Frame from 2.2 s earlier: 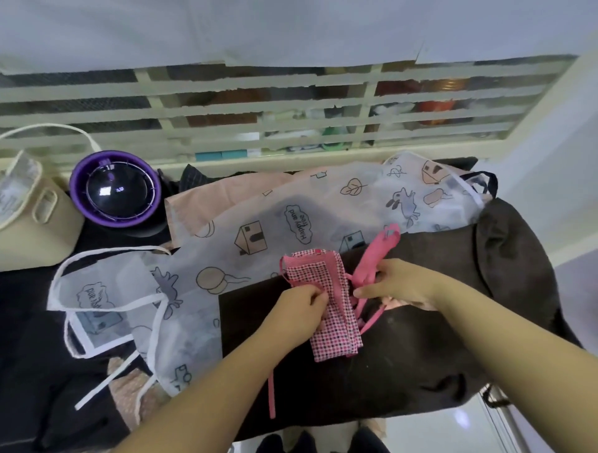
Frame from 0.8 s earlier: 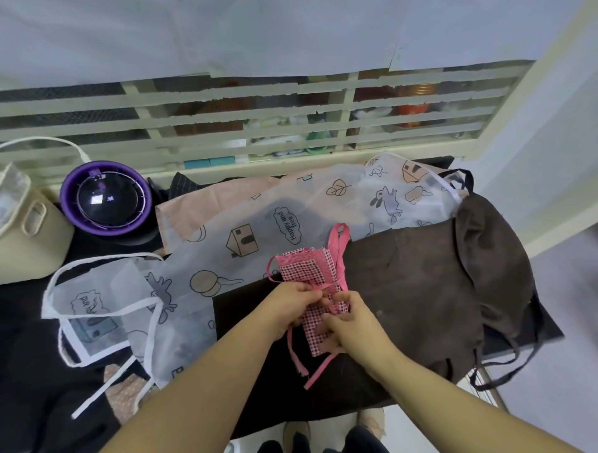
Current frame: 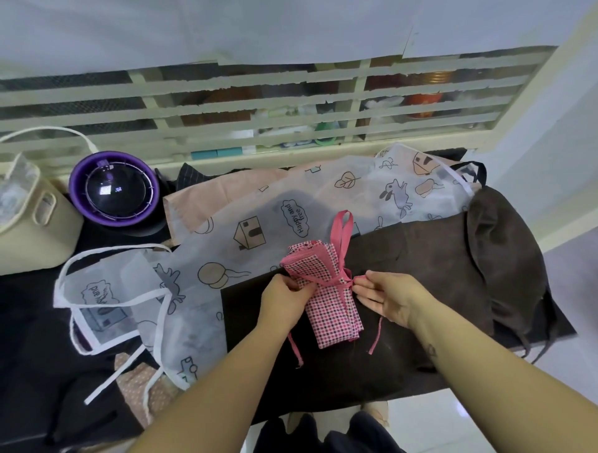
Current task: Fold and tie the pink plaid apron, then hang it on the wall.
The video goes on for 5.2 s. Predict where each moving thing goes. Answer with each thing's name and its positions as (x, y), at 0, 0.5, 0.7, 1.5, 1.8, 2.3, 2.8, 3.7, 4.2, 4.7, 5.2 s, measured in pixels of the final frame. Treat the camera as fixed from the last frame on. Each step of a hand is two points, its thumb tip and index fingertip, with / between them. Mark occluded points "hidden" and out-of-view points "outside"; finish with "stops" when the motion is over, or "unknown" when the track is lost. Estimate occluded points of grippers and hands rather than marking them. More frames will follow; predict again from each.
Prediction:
pink plaid apron: (324, 293) (326, 293) (335, 258) (307, 304) (309, 301) (300, 299) (294, 303) (317, 341) (318, 319) stops
left hand: (316, 280)/(301, 283) (322, 286)/(325, 286) (326, 271)/(335, 258) (301, 310)/(291, 285) (305, 320)/(311, 305) (322, 335)/(327, 335) (286, 306)/(272, 324) (321, 300)/(329, 302) (303, 276)/(324, 280) (305, 280)/(324, 285) (314, 281)/(329, 282)
right hand: (364, 275)/(359, 276) (337, 284)/(337, 277) (367, 245)/(352, 254) (308, 312)/(309, 293) (311, 319)/(306, 282) (307, 308)/(301, 283) (303, 335)/(293, 303) (306, 309)/(302, 307) (347, 299)/(347, 299) (393, 294)/(399, 305) (397, 261)/(394, 253)

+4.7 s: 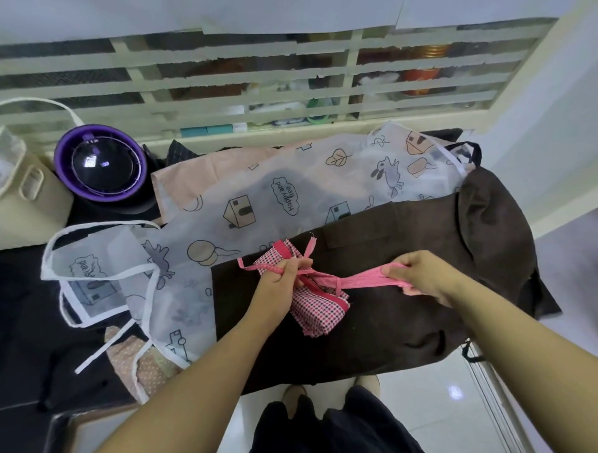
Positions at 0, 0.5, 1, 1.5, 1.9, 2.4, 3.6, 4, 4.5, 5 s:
pink plaid apron: (308, 291) (308, 292) (307, 292) (307, 301) (313, 293) (312, 290) (320, 292) stops
left hand: (293, 256)/(312, 261) (302, 257)/(317, 259) (295, 255)/(308, 253) (312, 258)/(319, 271) (303, 291)/(299, 277) (309, 281)/(299, 257) (304, 271)/(321, 275) (291, 269)/(308, 270) (305, 290)/(297, 268) (311, 291)/(285, 262)
right hand: (381, 271)/(387, 282) (386, 238)/(383, 231) (326, 247)/(318, 251) (316, 295)/(312, 299) (305, 260)/(292, 267) (297, 257)/(293, 272) (293, 252)/(295, 267) (317, 276)/(312, 278) (308, 283)/(302, 276) (308, 275)/(304, 275)

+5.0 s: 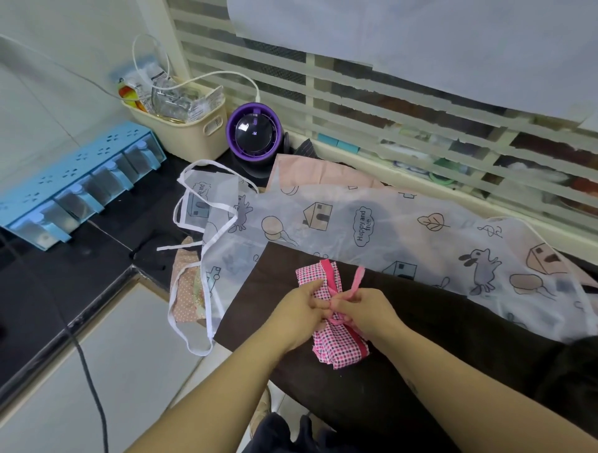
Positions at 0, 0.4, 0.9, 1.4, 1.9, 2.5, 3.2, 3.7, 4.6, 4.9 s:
pink plaid apron: (334, 319) (330, 315) (329, 313) (332, 310) (323, 249) outside hidden hidden hidden hidden
left hand: (324, 314)/(322, 277) (323, 306)/(325, 290) (297, 304)/(308, 308) (299, 302)/(300, 305) (326, 240)/(329, 239) outside unknown
right hand: (332, 300)/(330, 298) (332, 298)/(327, 298) (345, 306)/(344, 311) (351, 298)/(349, 303) (355, 296)/(351, 280) outside unknown

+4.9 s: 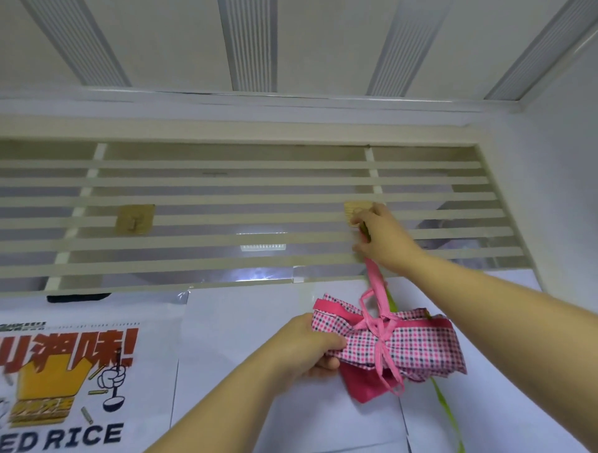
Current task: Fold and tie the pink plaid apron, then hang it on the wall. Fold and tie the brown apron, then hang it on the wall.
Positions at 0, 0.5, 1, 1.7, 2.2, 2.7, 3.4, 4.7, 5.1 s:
pink plaid apron: (391, 341) (368, 344) (392, 364) stops
left hand: (341, 341)/(348, 333) (352, 347)/(345, 336) outside unknown
right hand: (353, 244)/(352, 222) (385, 345)/(376, 308) outside unknown

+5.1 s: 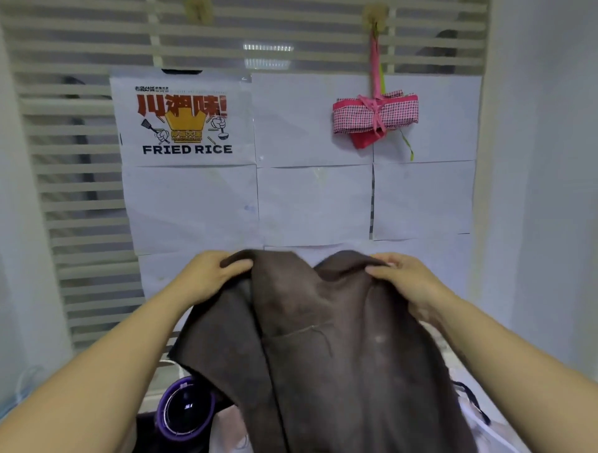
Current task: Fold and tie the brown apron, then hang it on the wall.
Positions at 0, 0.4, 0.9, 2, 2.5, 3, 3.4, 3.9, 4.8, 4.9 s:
brown apron: (332, 355) (372, 348) (386, 341) (360, 404) (354, 397) (352, 370) (328, 400) (334, 395) (340, 363) (336, 361)
left hand: (250, 260)/(239, 277) (280, 283)/(280, 276) (332, 371)/(295, 349) (231, 308)/(235, 322) (276, 344)/(273, 368) (237, 307)/(240, 300) (207, 329)/(227, 325) (235, 318)/(238, 319) (235, 271)/(235, 280) (236, 262)/(235, 271)
right hand: (365, 271)/(360, 263) (379, 214)/(372, 203) (363, 203)/(353, 193) (474, 299)/(465, 288) (496, 303)/(492, 282) (490, 290)/(468, 272) (442, 334)/(432, 321) (455, 306)/(461, 310) (438, 317)/(435, 293) (426, 307)/(433, 310)

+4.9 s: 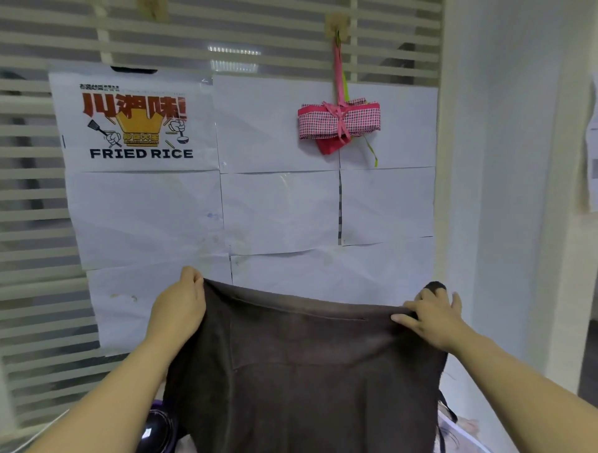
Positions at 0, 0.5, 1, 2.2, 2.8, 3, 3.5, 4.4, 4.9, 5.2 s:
brown apron: (304, 374) (309, 364) (301, 339) (314, 272) outside outside outside outside (330, 451) outside
left hand: (196, 274)/(195, 284) (216, 296)/(214, 300) (202, 273)/(207, 278) (210, 247)/(210, 246) outside outside outside (287, 388)/(284, 378) (287, 359)/(290, 345) (292, 385)/(292, 363)
right hand: (392, 312)/(398, 314) (415, 288)/(408, 295) (409, 259)/(393, 255) (424, 247)/(411, 236) outside outside outside (341, 377)/(334, 372) (350, 364)/(340, 356) (352, 379)/(346, 371)

